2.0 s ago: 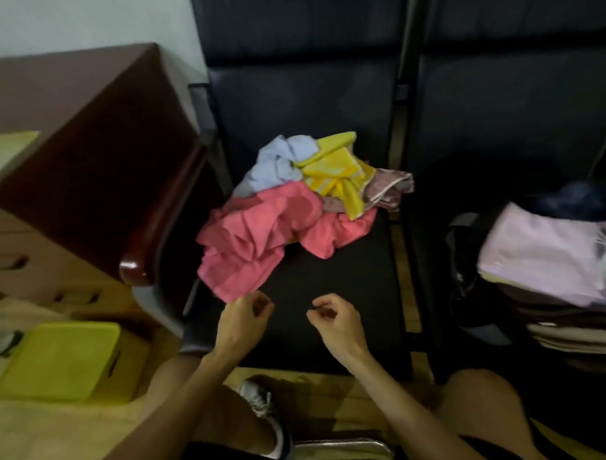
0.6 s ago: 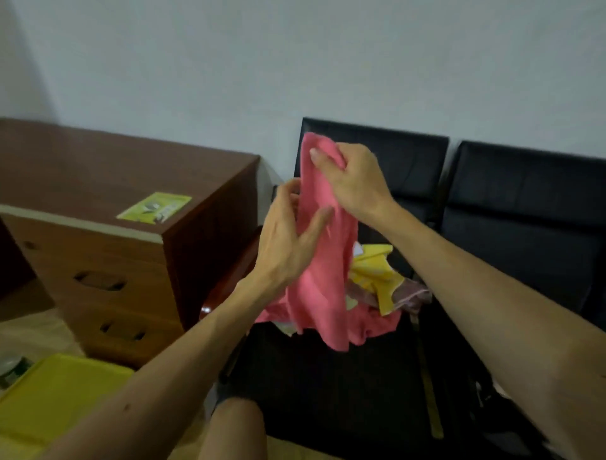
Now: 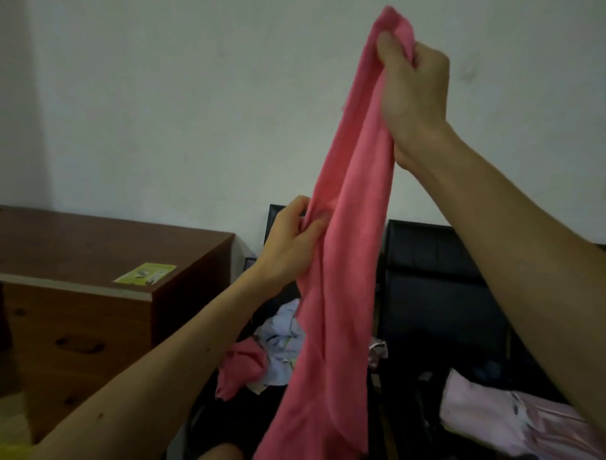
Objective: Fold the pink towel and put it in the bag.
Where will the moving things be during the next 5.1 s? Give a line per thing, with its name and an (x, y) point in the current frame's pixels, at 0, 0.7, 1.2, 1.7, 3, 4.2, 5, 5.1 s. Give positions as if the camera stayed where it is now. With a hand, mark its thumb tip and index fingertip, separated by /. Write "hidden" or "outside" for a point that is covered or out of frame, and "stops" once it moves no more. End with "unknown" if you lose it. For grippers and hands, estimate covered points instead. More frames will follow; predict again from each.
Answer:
pink towel: (346, 266) (363, 358) (359, 418) outside outside outside (363, 438) (363, 438)
left hand: (326, 214)/(327, 217) (344, 236)/(310, 256) (270, 323)/(267, 326) (269, 413)/(270, 412) outside (343, 399)/(362, 402) (319, 321)/(326, 333) (316, 318)/(325, 329)
right hand: (383, 39)/(381, 70) (419, 257)/(443, 288) (456, 299)/(455, 332) (456, 421)/(452, 448) outside (374, 421)/(380, 400) (393, 362)/(415, 356) (395, 360)/(415, 351)

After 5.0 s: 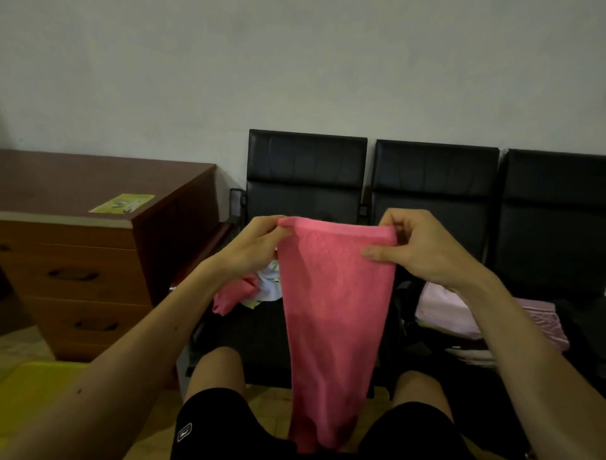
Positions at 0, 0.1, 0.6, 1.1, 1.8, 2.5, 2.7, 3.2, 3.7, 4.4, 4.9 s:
pink towel: (334, 322) (334, 323) (326, 321) (312, 325) (330, 330) (349, 305) (343, 322) (317, 342) (340, 334) (334, 331) (312, 308)
left hand: (290, 226)/(299, 237) (287, 222)/(298, 234) (291, 226)/(300, 238) (298, 237)/(319, 242) (284, 251)/(298, 253) (325, 347)/(332, 339) (318, 318)/(329, 321) (310, 255)/(322, 264) (326, 306)/(329, 281) (301, 291)/(306, 262) (289, 253)/(295, 233)
right hand: (359, 254)/(381, 247) (362, 253)/(381, 243) (366, 265)/(369, 262) (362, 263)/(342, 269) (357, 251)/(330, 251) (404, 199)/(374, 197) (394, 222)/(379, 223) (368, 285)/(320, 302) (361, 274)/(349, 264) (361, 268)/(372, 239) (352, 255)/(356, 224)

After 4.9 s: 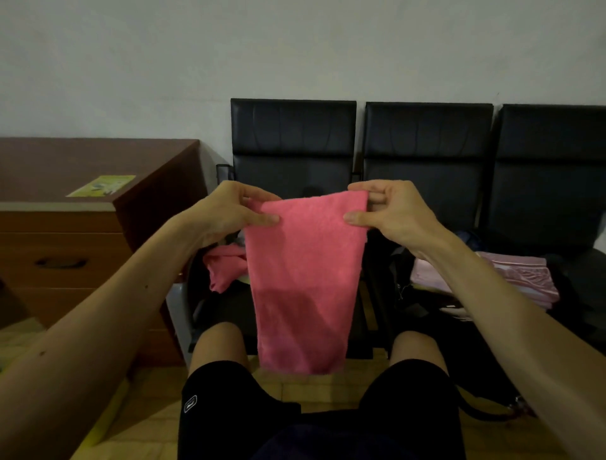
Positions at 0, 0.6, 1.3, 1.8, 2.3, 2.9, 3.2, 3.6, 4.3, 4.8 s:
pink towel: (306, 277) (304, 270) (309, 282) (286, 304) (314, 298) (320, 307) (320, 308) (296, 321) (306, 273) (298, 274)
left hand: (278, 223)/(283, 203) (280, 210)/(275, 197) (294, 226)/(284, 228) (276, 186)/(268, 192) (269, 214)/(264, 214) (261, 248)/(302, 277) (278, 265)/(318, 289) (287, 265)/(301, 276) (275, 238)/(254, 217) (264, 233)/(267, 207)
right hand: (343, 221)/(347, 189) (352, 219)/(357, 202) (364, 227)/(369, 227) (324, 285)/(311, 288) (337, 260)/(317, 264) (363, 232)/(330, 239) (372, 227)/(337, 234) (335, 298)/(319, 297) (335, 256)/(334, 226) (326, 260)/(324, 221)

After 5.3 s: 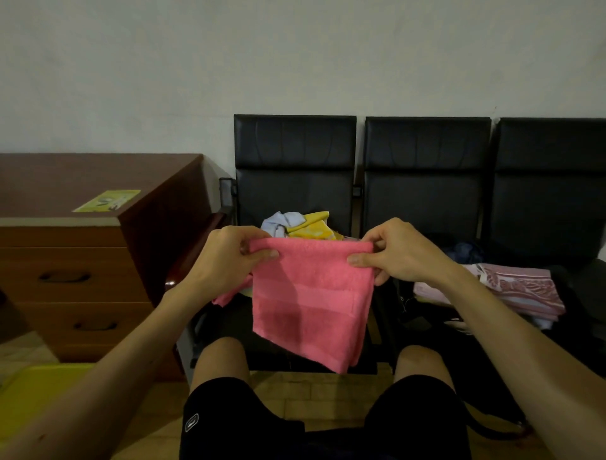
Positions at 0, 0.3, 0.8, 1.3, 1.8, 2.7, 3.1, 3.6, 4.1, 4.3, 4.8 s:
pink towel: (311, 297) (306, 287) (299, 315) (387, 296) (435, 319) (451, 277) stops
pink towel: (227, 295) (227, 295) (227, 295) (227, 295) (227, 295) (227, 295) (227, 295) (227, 295) (234, 286) (239, 276) (260, 214)
left hand: (275, 248)/(270, 234) (277, 258)/(271, 250) (290, 235)/(288, 235) (354, 265)/(371, 277) (427, 294)/(421, 289) (427, 266)/(425, 261) (341, 263)/(341, 263) (223, 274)/(223, 276) (221, 268)/(223, 269) (222, 254)/(222, 257) (233, 125)/(235, 135)
right hand: (346, 262)/(353, 258) (347, 264)/(351, 266) (327, 314)/(322, 298) (404, 263)/(396, 266) (458, 308)/(454, 315) (472, 275)/(480, 275) (357, 277)/(358, 275) (244, 274)/(246, 272) (240, 268)/(236, 267) (241, 257)/(245, 258) (250, 134)/(266, 135)

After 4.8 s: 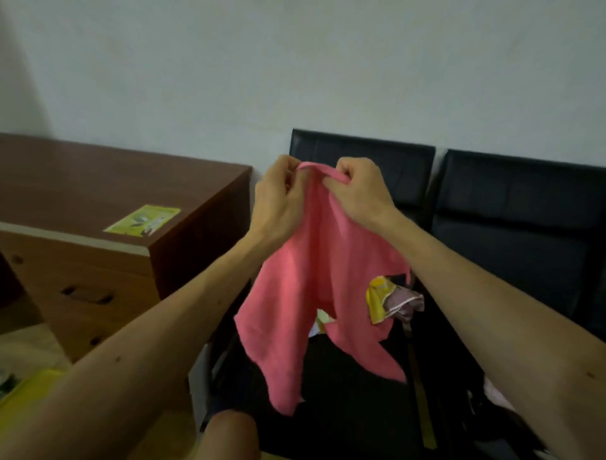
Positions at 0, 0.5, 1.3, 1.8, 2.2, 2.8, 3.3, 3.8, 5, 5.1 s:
pink towel: (317, 280) (402, 337) (443, 420) (400, 447) (416, 427) outside outside outside outside outside
left hand: (306, 168)/(306, 180) (323, 111)/(332, 136) (542, 277)/(517, 212) (581, 239)/(593, 271) (510, 309)/(497, 303) (304, 295)/(312, 298) (272, 444)/(267, 456) (245, 446)/outside outside outside
right hand: (324, 179)/(348, 187) (502, 357)/(494, 326) (546, 146)/(538, 143) (508, 363)/(524, 299) outside/(573, 262) (571, 391)/(586, 386) outside outside outside outside

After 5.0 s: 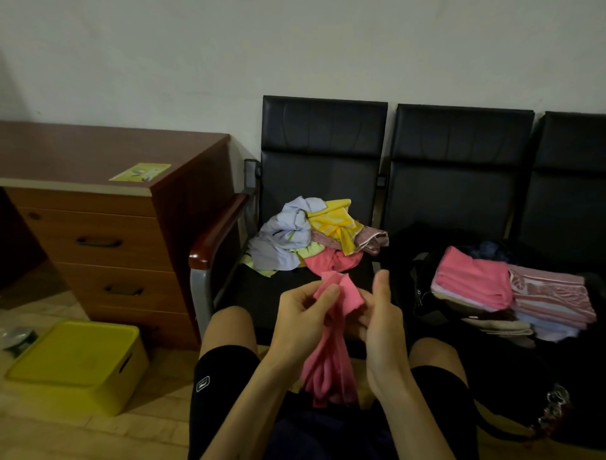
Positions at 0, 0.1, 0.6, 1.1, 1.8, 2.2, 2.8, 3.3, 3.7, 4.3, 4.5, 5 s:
pink towel: (331, 341) (332, 341) (330, 332) (338, 322) (345, 309) (344, 307) (351, 300) (340, 300) (337, 310) (356, 299) (355, 299) (336, 306)
left hand: (334, 284)/(348, 292) (341, 287)/(351, 284) (345, 280)/(357, 267) (325, 262)/(346, 268) (294, 240)/(301, 227) (299, 237)/(305, 221) (305, 208)/(313, 212) (325, 207)/(335, 209) (258, 230)/(260, 227) (306, 260)/(340, 289) (300, 258)/(341, 298) (328, 235)/(346, 243)
right hand: (377, 273)/(328, 296) (389, 274)/(329, 282) (386, 273)/(332, 273) (345, 318)/(348, 330) (382, 254)/(389, 254) (385, 254)/(383, 243) (394, 219)/(384, 224) (331, 343)/(328, 326) (354, 284)/(341, 286) (391, 224)/(371, 229) (395, 231)/(372, 233) (395, 251)/(348, 264)

